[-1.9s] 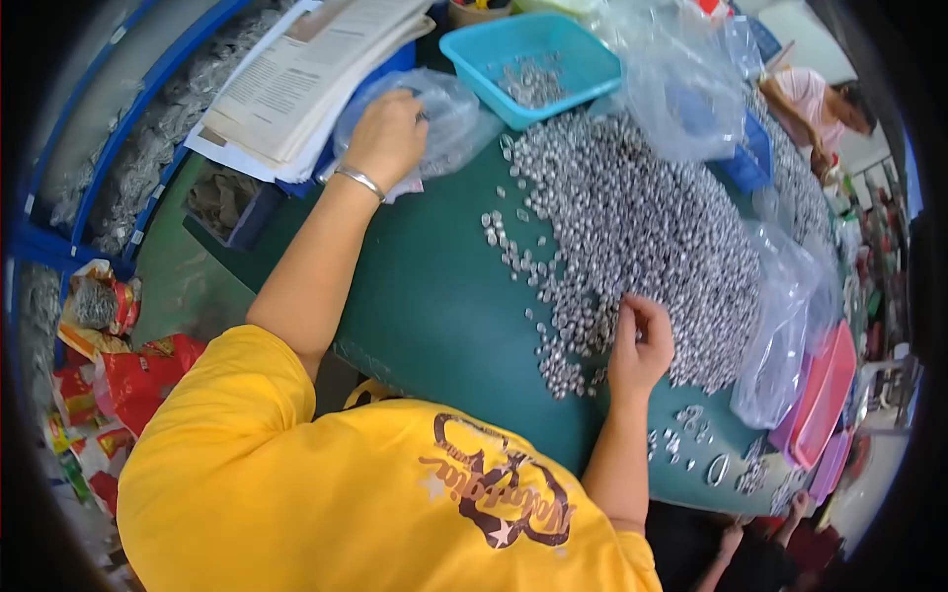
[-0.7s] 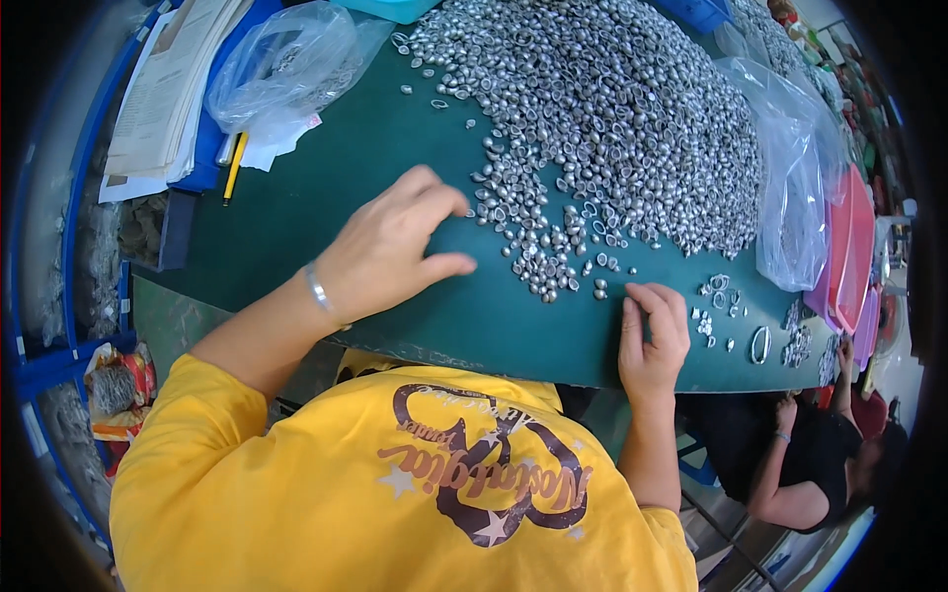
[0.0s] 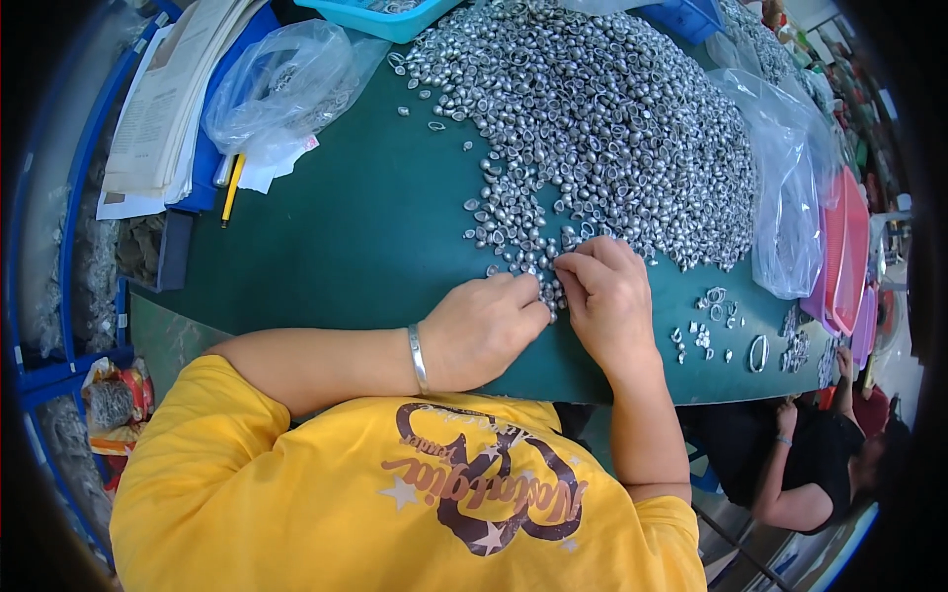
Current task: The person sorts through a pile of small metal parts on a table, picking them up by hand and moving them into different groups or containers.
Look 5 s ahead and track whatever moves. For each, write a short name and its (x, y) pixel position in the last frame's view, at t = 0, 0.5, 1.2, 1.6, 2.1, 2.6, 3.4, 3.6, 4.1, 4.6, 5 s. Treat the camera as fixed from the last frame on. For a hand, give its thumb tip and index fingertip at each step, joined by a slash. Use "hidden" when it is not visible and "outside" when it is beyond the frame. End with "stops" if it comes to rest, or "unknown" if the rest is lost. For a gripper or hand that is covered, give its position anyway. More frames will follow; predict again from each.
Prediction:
small silver metal part: hidden (562, 278) (505, 127) outside hidden hidden hidden hidden hidden hidden hidden
silver oval metal cap: hidden hidden hidden hidden hidden hidden (617, 310) (584, 331) (546, 326) (550, 345) (552, 345)
left hand: (530, 332)/(531, 325) (538, 331)/(533, 327) (542, 331)/(545, 323) (541, 335)/(549, 324) (525, 325)/(534, 320) (524, 320)/(539, 312) (546, 357)/(553, 366) (547, 331)/(566, 351) (543, 312)/(559, 324) (551, 329)/(555, 336) (548, 332)/(559, 338)
right hand: (571, 272)/(568, 263) (568, 276)/(568, 267) (514, 127)/(508, 128) outside (517, 28)/(515, 21) (617, 295)/(608, 281) (627, 309)/(620, 297) (588, 330)/(590, 316) (616, 275)/(620, 270) (621, 296)/(607, 277) (604, 304)/(603, 283)

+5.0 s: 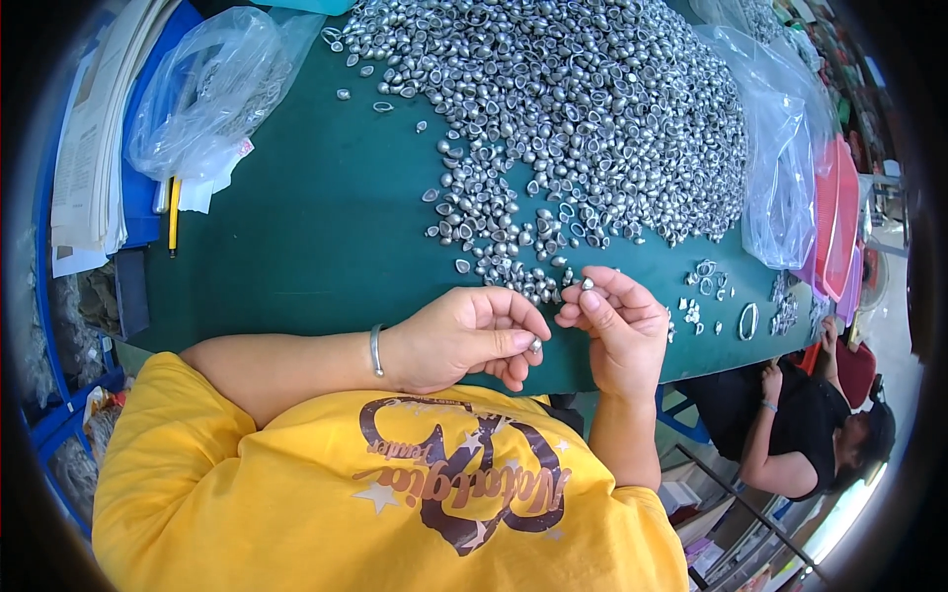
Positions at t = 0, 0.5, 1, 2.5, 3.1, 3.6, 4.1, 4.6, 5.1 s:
silver oval metal cap: (535, 345) (539, 313) hidden hidden hidden hidden hidden hidden hidden
silver oval metal cap: hidden hidden hidden hidden hidden (580, 229) (601, 236) hidden hidden
left hand: (529, 333)/(542, 335) (524, 312)/(536, 320) outside (538, 241)/(546, 226) (511, 196)/(522, 193) (510, 202)/(530, 206) (512, 207)/(515, 201) (527, 228)/(529, 221) (556, 236)/(560, 229)
right hand: (588, 293)/(586, 269) (567, 280)/(574, 264) (595, 261)/(589, 248) (583, 252)/(607, 244) (572, 236)/(572, 225) (590, 224)/(584, 217) (612, 232)/(609, 217) (564, 254)/(568, 247) (592, 246)/(597, 226)

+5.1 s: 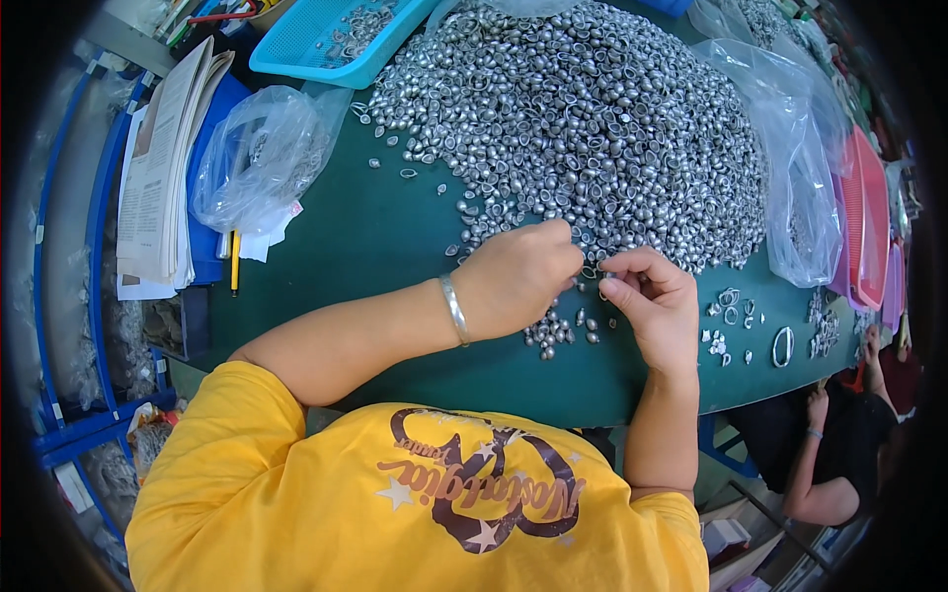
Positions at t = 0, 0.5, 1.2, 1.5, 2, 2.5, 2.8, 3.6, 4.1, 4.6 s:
silver oval metal cap: hidden (536, 295) (509, 315) (516, 330) hidden hidden hidden hidden hidden hidden
silver oval metal cap: hidden hidden hidden hidden hidden (587, 360) (641, 354) hidden hidden hidden
left hand: (569, 280)/(570, 273) (528, 292)/(548, 285) (497, 311)/(522, 300) (506, 331)/(523, 321) (483, 322)/(491, 325) (518, 330)/(519, 324) (537, 328)/(544, 322) (536, 340)/(545, 333) (536, 348)/(544, 347) (534, 347)/(540, 340)
right hand: (603, 286)/(606, 267) (608, 272)/(595, 264) (574, 356)/(577, 345) (563, 363)/(563, 353) (621, 354)/(623, 344) (587, 360)/(588, 354) (648, 355)/(639, 334) (593, 344)/(580, 328) (593, 353)/(579, 340) (623, 335)/(609, 319)

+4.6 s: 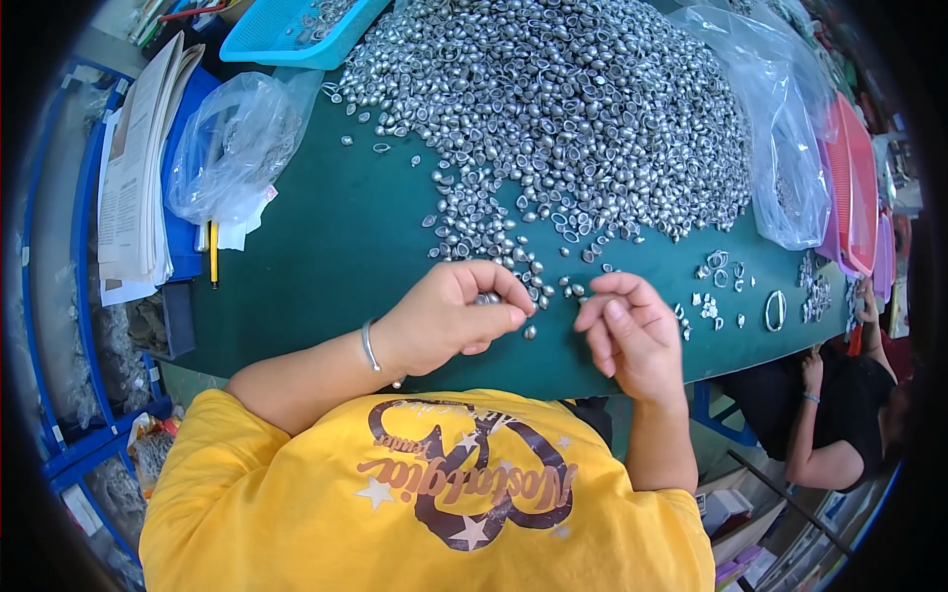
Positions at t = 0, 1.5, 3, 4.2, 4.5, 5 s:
left hand: (521, 316)/(527, 310) (531, 319)/(542, 302) (548, 291)/(548, 283) (527, 304)/(544, 297) (519, 304)/(537, 296) (518, 259)/(518, 253)
right hand: (614, 301)/(598, 285) (554, 313)/(535, 311) (615, 311)/(607, 303) (607, 306)/(591, 301) (606, 317)/(596, 310) (550, 297)/(550, 290)

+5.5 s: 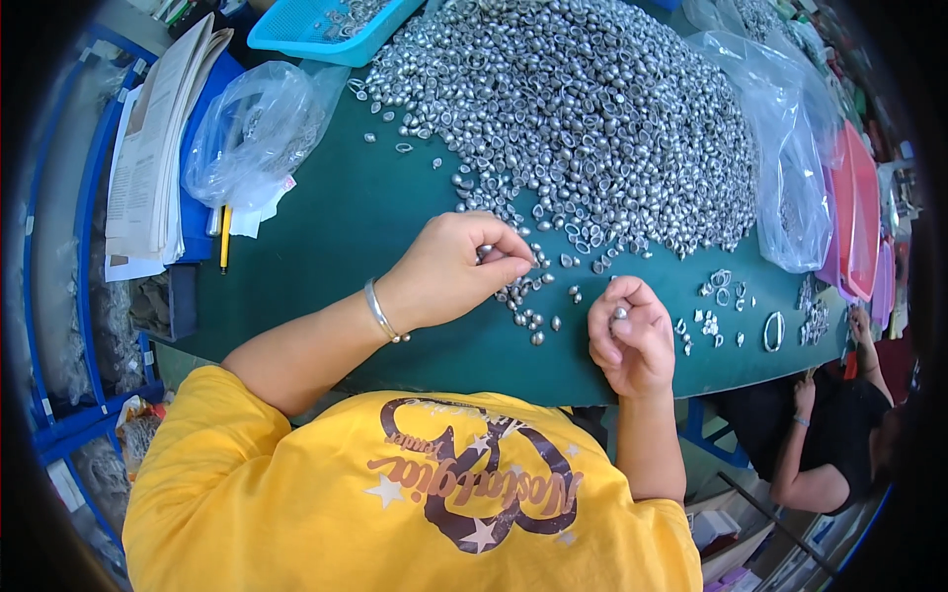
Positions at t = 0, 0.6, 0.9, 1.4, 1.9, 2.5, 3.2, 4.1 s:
silver oval metal cap: hidden (559, 307) (631, 309) hidden hidden hidden hidden hidden
left hand: (523, 269)/(524, 260) (509, 270)/(514, 261) (501, 264)/(504, 257) (536, 267)/(534, 256) (530, 261)/(530, 250) (531, 258)/(533, 273) (526, 283)/(525, 273) (518, 301)/(524, 279)
right hand: (612, 318)/(612, 305) (562, 313)/(560, 295) (645, 292)/(621, 305) (585, 257)/(592, 259) (601, 271)/(590, 271) (600, 301)/(586, 309) (598, 315)/(593, 301) (545, 327)/(546, 314)

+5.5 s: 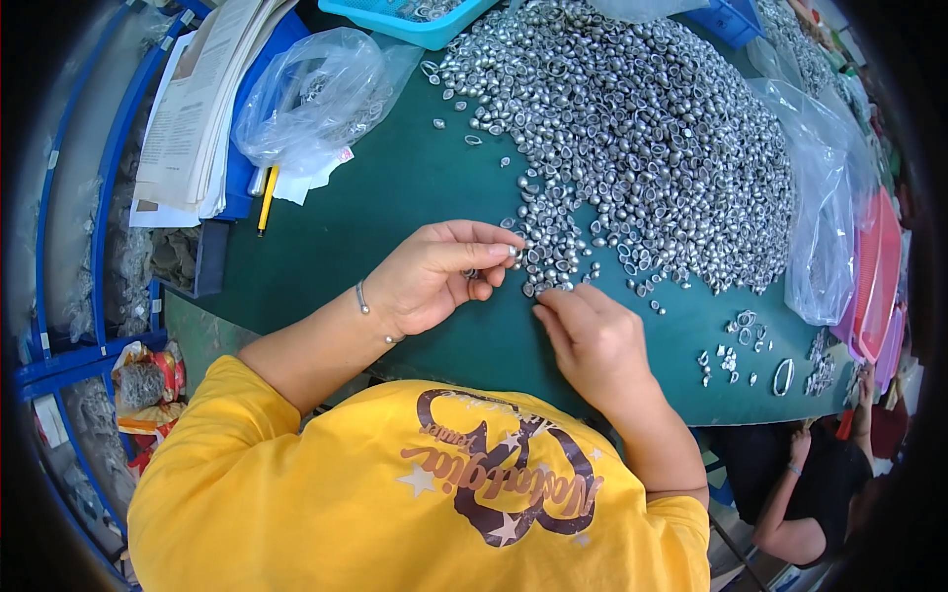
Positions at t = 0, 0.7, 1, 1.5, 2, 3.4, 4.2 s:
left hand: (497, 249)/(515, 243) (509, 244)/(521, 252) (514, 252)/(526, 246) (534, 262)/(531, 255) (539, 227)/(546, 226) (522, 205)/(532, 212) (526, 212)/(531, 219)
right hand: (549, 311)/(551, 301) (608, 305)/(602, 300) (633, 252)/(625, 257) (593, 255)/(596, 245) (665, 238)/(652, 238) (605, 239)/(610, 233) (652, 242)/(641, 243)

